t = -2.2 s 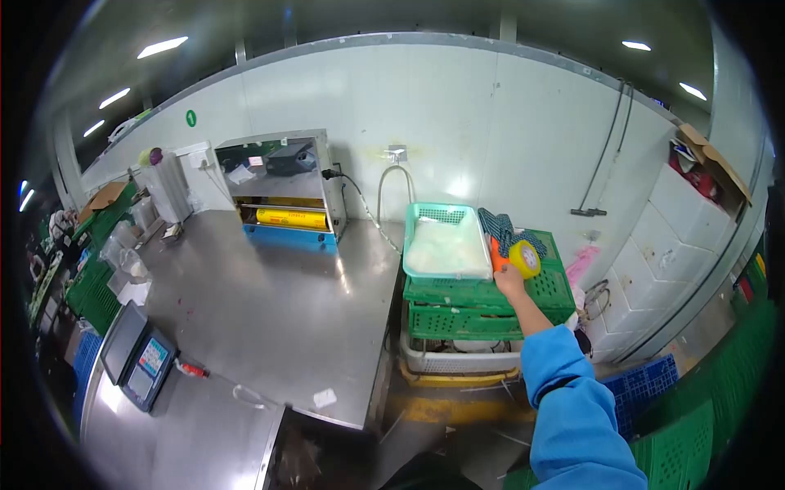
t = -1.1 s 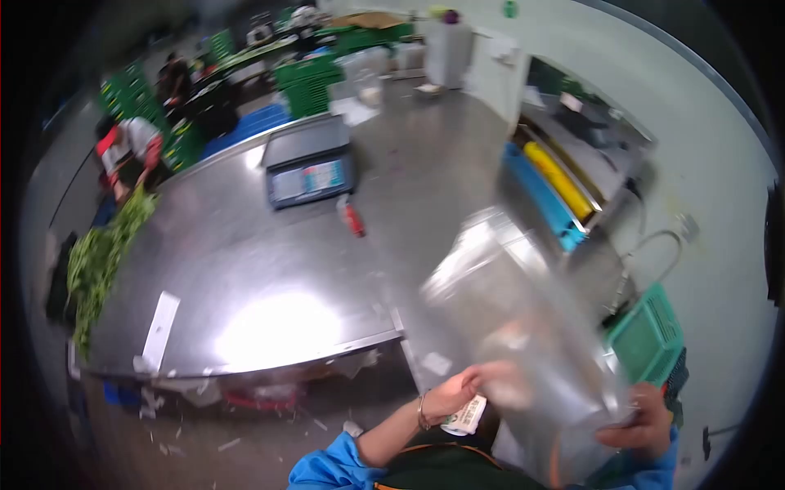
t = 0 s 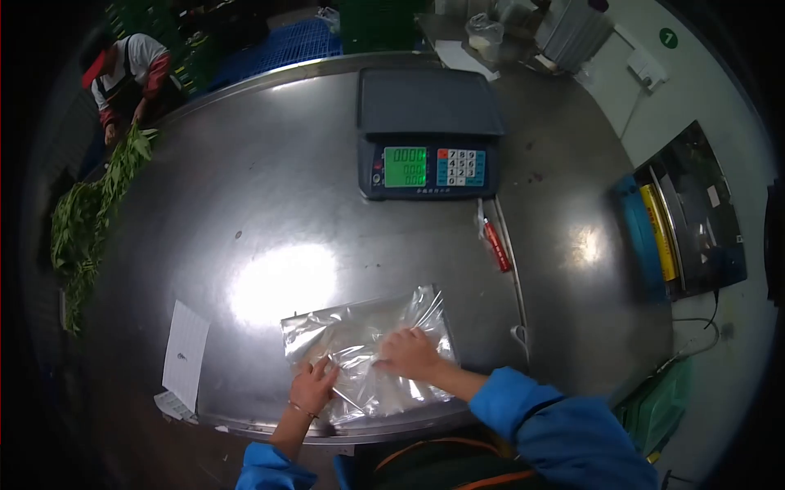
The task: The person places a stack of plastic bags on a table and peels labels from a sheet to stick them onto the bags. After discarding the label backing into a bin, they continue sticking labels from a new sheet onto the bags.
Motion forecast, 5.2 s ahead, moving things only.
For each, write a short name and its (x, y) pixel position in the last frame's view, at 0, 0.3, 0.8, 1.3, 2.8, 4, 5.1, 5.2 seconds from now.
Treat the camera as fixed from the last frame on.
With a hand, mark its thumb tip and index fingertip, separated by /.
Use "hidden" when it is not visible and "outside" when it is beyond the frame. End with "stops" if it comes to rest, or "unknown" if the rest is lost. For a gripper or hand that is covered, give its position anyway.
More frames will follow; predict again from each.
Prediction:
rolled strip of labels: (330, 449) (304, 430) hidden hidden hidden (278, 489) (361, 457) (375, 450)
red-handled knife: (494, 241) (494, 241) (494, 241) (494, 241) (496, 307) (502, 304) stops
strip of white backing paper: (520, 339) (520, 339) (520, 339) (520, 339) (475, 309) hidden hidden hidden
left hand: (335, 394)/(342, 367) (309, 406)/(299, 377) (468, 255)/(468, 229) (479, 223)/(487, 214) (300, 474)/(300, 474) outside (350, 464)/(342, 449) (359, 458)/(358, 447)
right hand: (380, 367)/(383, 346) (464, 266)/(470, 253) (533, 184)/(535, 183) (539, 151)/(544, 144) (482, 305)/(494, 292) (268, 477)/(269, 477) (363, 465)/(358, 459) (381, 453)/(381, 451)

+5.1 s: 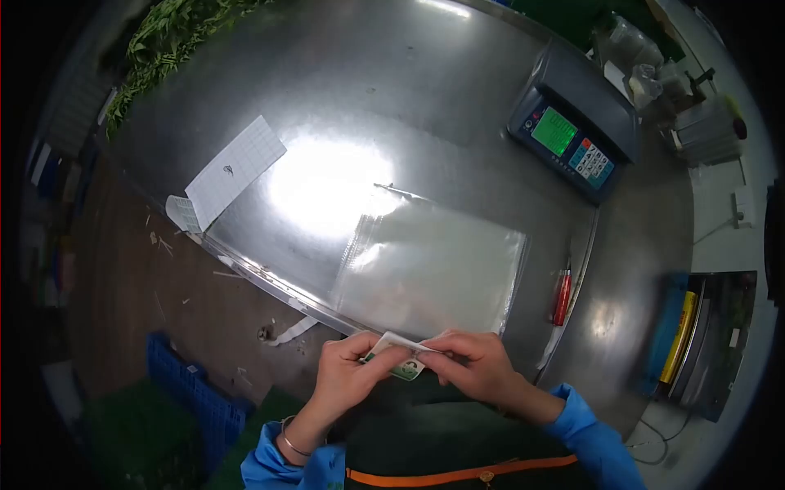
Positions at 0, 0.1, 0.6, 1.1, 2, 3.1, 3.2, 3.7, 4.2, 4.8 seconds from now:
rolled strip of labels: (399, 356) (413, 355) (379, 358) (327, 371) (399, 356) (351, 374) (314, 389) (378, 368) (304, 377) (350, 367)
clear plastic bag: hidden hidden hidden (429, 263) (458, 163) (458, 163) (458, 163) hidden hidden hidden
left hand: (400, 357)/(399, 335) (409, 354)/(411, 342) (370, 356)/(373, 342) (329, 368)/(317, 328) (392, 358)/(385, 365) (342, 380)/(336, 374) (300, 395)/(290, 370) (371, 362)/(375, 352) (319, 387)/(313, 352) (344, 354)/(347, 354)
right hand: (425, 362)/(419, 353) (440, 359)/(433, 358) (397, 349)/(389, 335) (471, 254)/(472, 237) (451, 278)/(448, 273) (437, 271)/(445, 250) (448, 278)/(459, 245) (485, 282)/(486, 259) (461, 294)/(466, 274) (500, 271)/(498, 267)

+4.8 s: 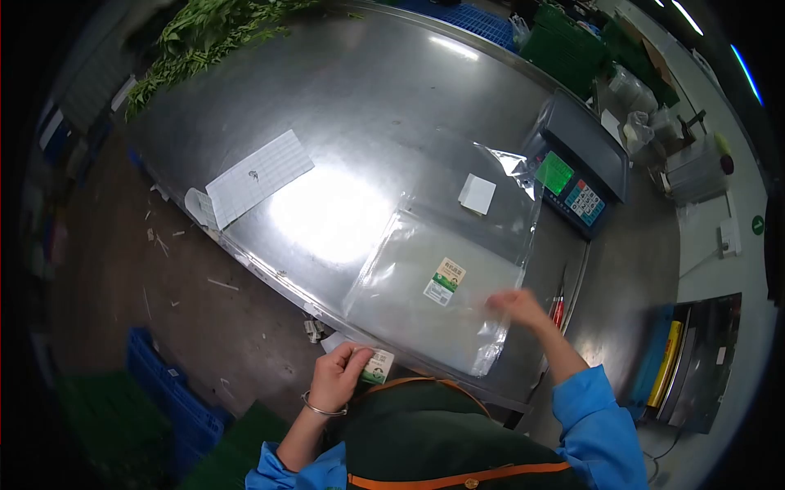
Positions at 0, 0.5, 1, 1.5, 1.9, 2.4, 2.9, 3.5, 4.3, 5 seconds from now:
rolled strip of labels: (372, 364) (383, 372) (378, 362) (353, 362) (366, 365) (383, 362) (332, 365) (390, 362) (361, 359) (370, 374)
left hand: (367, 351)/(368, 353) (375, 375)/(371, 353) (373, 364)/(380, 353) (359, 377)/(350, 346) (365, 363)/(368, 344) (377, 351)/(374, 353) (349, 375)/(343, 344) (385, 360)/(380, 360) (355, 350)/(358, 346) (374, 375)/(368, 353)
right hand: (504, 291)/(501, 288) (453, 289)/(460, 276) (525, 258)/(523, 249) (457, 296)/(465, 276) (488, 309)/(486, 305) (496, 295)/(492, 283) (461, 337)/(465, 309) (446, 294)/(443, 286) (474, 337)/(476, 330) (450, 298)/(459, 282)

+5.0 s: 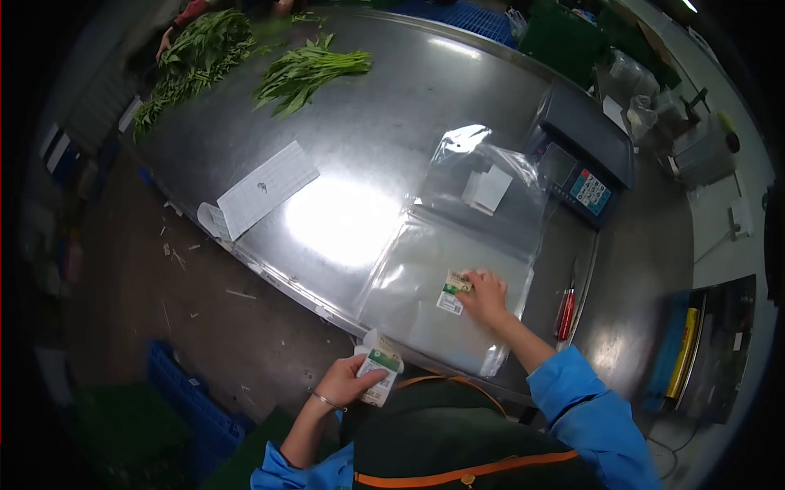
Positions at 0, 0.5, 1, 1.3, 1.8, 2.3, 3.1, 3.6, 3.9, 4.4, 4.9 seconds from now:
rolled strip of labels: (379, 372) (382, 359) (387, 368) (365, 369) (376, 354) (406, 372) (386, 363) (390, 364) (384, 378) (380, 354) (402, 363)
left hand: (382, 373)/(377, 352) (374, 352)/(379, 340) (388, 373)/(382, 366) (365, 361)/(365, 339) (369, 343)/(373, 345) (399, 361)/(395, 358) (379, 357)/(382, 349) (390, 346)/(389, 353) (393, 375)/(391, 367) (375, 351)/(380, 339) (397, 362)/(393, 365)
right hand: (457, 295)/(465, 279) (513, 281)/(511, 280) (452, 293)/(458, 281) (474, 345)/(474, 325) (483, 336)/(482, 331) (450, 333)/(452, 319) (492, 330)/(493, 325) (544, 274)/(544, 264) (452, 302)/(456, 288) (482, 339)/(482, 334) (437, 316)/(438, 309)

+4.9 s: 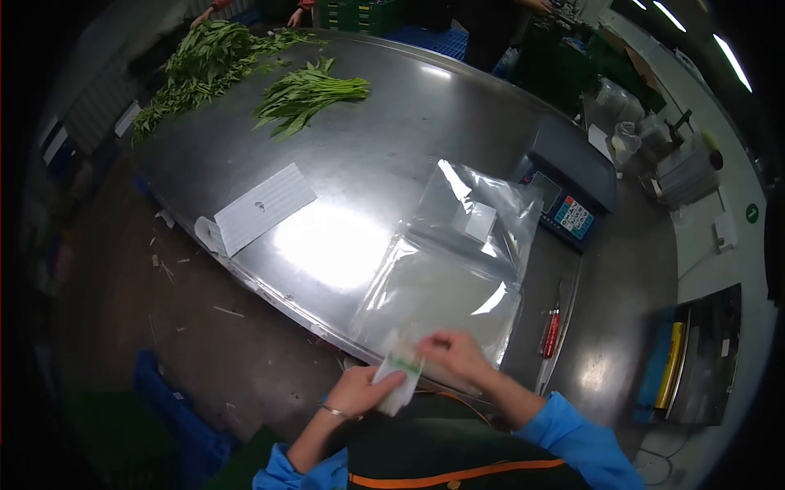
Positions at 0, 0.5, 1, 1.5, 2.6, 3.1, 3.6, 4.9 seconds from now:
rolled strip of labels: (397, 377) (367, 372) (399, 382) (366, 367) (375, 362) (387, 381) (382, 381) (380, 364)
left hand: (393, 376)/(389, 380) (365, 385)/(360, 355) (394, 378)/(385, 379) (362, 380)/(362, 360) (374, 365)/(376, 351) (380, 369)/(380, 368) (377, 384)/(373, 357) (369, 365)/(372, 346)
right hand: (431, 333)/(432, 327) (470, 357)/(472, 340) (435, 339)/(432, 333) (472, 364)/(470, 351) (475, 356)/(476, 351) (533, 296)/(530, 293) (452, 323)/(464, 299) (478, 357)/(475, 349)

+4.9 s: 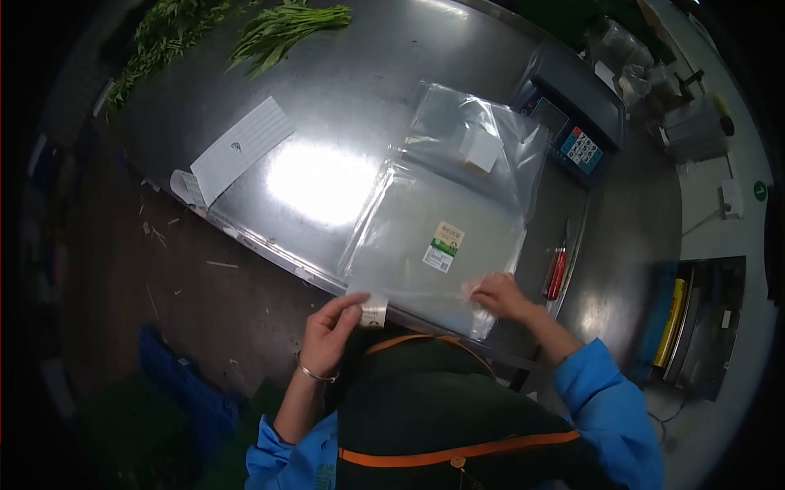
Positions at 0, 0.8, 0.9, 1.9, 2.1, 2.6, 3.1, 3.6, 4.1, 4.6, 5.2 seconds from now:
rolled strip of labels: (370, 311) (346, 327) (362, 322) (359, 322) (365, 316) (368, 328) (382, 329) (339, 329) (382, 322) (341, 325) (401, 341)
left hand: (357, 313)/(360, 290) (356, 345)/(341, 291) (361, 330)/(360, 298) (358, 327)/(353, 295) (359, 312)/(362, 299) (364, 308)/(366, 307) (384, 310)/(379, 316) (352, 329)/(336, 286) (377, 306)/(373, 310) (353, 339)/(342, 287) (401, 314)/(391, 314)
right hand: (480, 298)/(477, 288) (464, 288)/(470, 264) (470, 309)/(470, 292) (468, 313)/(469, 300) (474, 303)/(474, 296) (482, 304)/(480, 302) (547, 227)/(543, 220) (458, 278)/(467, 250) (527, 233)/(521, 223) (463, 287)/(477, 249) (416, 332)/(415, 322)

